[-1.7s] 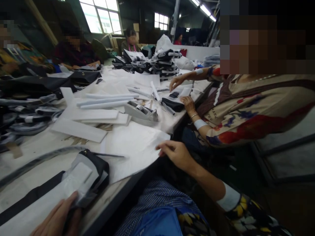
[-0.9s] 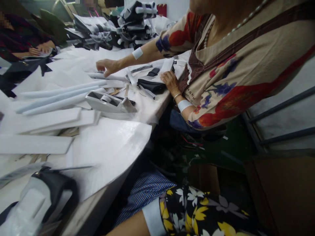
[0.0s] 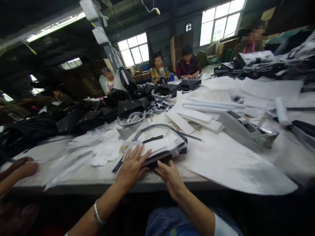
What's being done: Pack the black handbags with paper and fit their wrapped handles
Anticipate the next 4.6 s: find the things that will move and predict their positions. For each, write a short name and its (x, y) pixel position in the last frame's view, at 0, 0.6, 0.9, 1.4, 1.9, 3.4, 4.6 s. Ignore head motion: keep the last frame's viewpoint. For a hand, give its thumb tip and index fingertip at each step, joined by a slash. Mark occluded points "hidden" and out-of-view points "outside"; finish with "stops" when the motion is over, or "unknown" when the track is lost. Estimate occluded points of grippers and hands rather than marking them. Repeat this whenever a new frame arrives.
black handbag wrapped in white paper: (155, 149) (146, 142) (147, 139) (151, 143) (151, 143) (159, 154) (166, 150)
left hand: (146, 165)/(151, 151) (139, 157)/(136, 144) (140, 153)/(135, 142) (144, 158)/(142, 146) (144, 157)/(142, 145) (165, 166)/(171, 158) (163, 167)/(166, 161)
right hand: (159, 161)/(161, 154) (157, 158)/(156, 148) (194, 154)/(191, 147) (189, 147)/(190, 149) (164, 182)/(161, 172) unknown

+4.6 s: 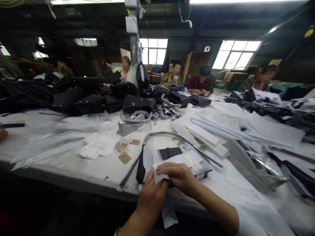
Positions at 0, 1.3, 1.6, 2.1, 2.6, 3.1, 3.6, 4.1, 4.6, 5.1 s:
black handbag wrapped in white paper: (172, 164) (170, 166) (170, 167) (173, 165) (174, 166) (174, 167) (174, 165) (174, 167) (176, 169) (174, 167)
translucent wrapping strip: (169, 213) (169, 213) (169, 213) (167, 207) (169, 221) (172, 221) (172, 221) (169, 226) (173, 225) (163, 177)
left hand: (166, 183)/(168, 175) (158, 186)/(166, 176) (159, 185)/(166, 176) (160, 186)/(166, 175) (158, 185)/(166, 175) (161, 186)/(166, 175) (160, 184)/(167, 177) (158, 184)/(167, 177) (159, 186)/(167, 179) (158, 185)/(162, 178)
right hand: (165, 175)/(157, 173) (152, 155)/(153, 158) (164, 166)/(159, 161) (172, 211)/(164, 206) (176, 226)/(167, 222) (170, 184)/(168, 179) (172, 185)/(166, 180) (173, 217)/(164, 212) (179, 213)/(167, 212) (164, 170)/(165, 170)

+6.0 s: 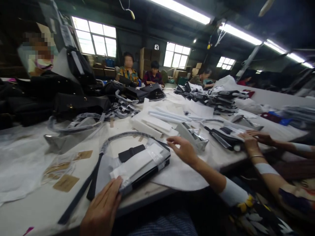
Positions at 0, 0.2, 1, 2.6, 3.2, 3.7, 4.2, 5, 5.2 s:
black handbag wrapped in white paper: (132, 167) (133, 168) (134, 167) (121, 173) (123, 170) (119, 173) (121, 174) (125, 172) (125, 172)
piece of clear tape: hidden hidden hidden (118, 175) (114, 186) (110, 194) (116, 174) stops
right hand: (168, 143)/(167, 141) (197, 133)/(197, 134) (212, 134)/(210, 137) (121, 164)/(127, 176) unknown

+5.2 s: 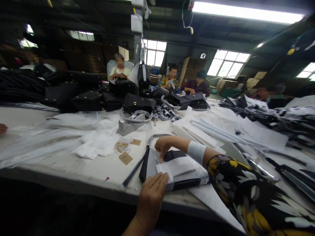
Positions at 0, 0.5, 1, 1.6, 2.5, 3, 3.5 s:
black handbag wrapped in white paper: (173, 169) (175, 169) (171, 170) (174, 170) hidden hidden (179, 134)
coiled strap in clear wrap: hidden hidden hidden hidden (178, 114) (173, 114) (221, 119)
left hand: (163, 184)/(169, 176) (164, 184)/(170, 176) (161, 185)/(170, 177) (152, 147)/(150, 145) unknown
right hand: (162, 162)/(161, 154) (161, 170)/(154, 148) (154, 152)/(157, 155) (189, 146)/(193, 148) (182, 117)/(179, 118) (172, 114)/(174, 114) (221, 119)/(215, 117)

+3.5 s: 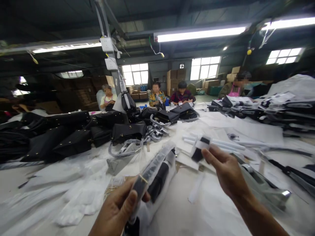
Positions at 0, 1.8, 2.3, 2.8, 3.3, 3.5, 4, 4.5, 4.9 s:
black handbag wrapped in white paper: (157, 187) (169, 214) (168, 209) (165, 208) (163, 206) (162, 212) (165, 220) (166, 228) (169, 231)
coiled strap in clear wrap: (200, 149) (153, 171) (150, 161) (152, 163) (153, 165) (154, 166) (159, 168) (164, 174) (171, 176)
small cardboard strip: hidden (195, 196) (188, 187) (186, 173) (183, 156) (168, 174) (167, 180) (171, 186) (175, 183)
left hand: (136, 188)/(145, 200) (152, 170)/(150, 161) (151, 163)/(148, 162) (152, 169)/(150, 166) (152, 167)/(151, 166) (155, 168)/(154, 164) (160, 177)/(158, 168) (165, 183)/(163, 173) (169, 184)/(169, 177)
right hand: (200, 150)/(195, 145) (198, 190)/(199, 194) (193, 183)/(193, 185) (190, 176)/(191, 179) (188, 161)/(183, 163) (176, 174)/(174, 178) (164, 180)/(154, 176) (177, 191)/(160, 177) (180, 184)/(166, 175)

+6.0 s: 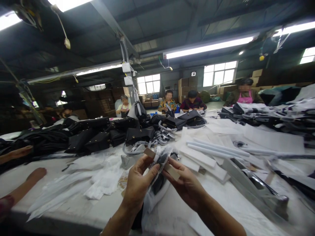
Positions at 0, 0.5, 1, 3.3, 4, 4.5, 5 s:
black handbag wrapped in white paper: (157, 190) (159, 189) (161, 184) hidden (154, 191) stops
small cardboard strip: (161, 163) (156, 161) (154, 164) hidden (154, 164) stops
left hand: (160, 164)/(155, 155) (160, 166)/(155, 157) (153, 169)/(155, 156) unknown
right hand: (170, 164)/(163, 155) (162, 161)/(159, 154) (156, 161)/(160, 162) (262, 195)/(261, 199) (157, 168)/(160, 176) (157, 170)/(161, 178) (159, 169)/(157, 176)

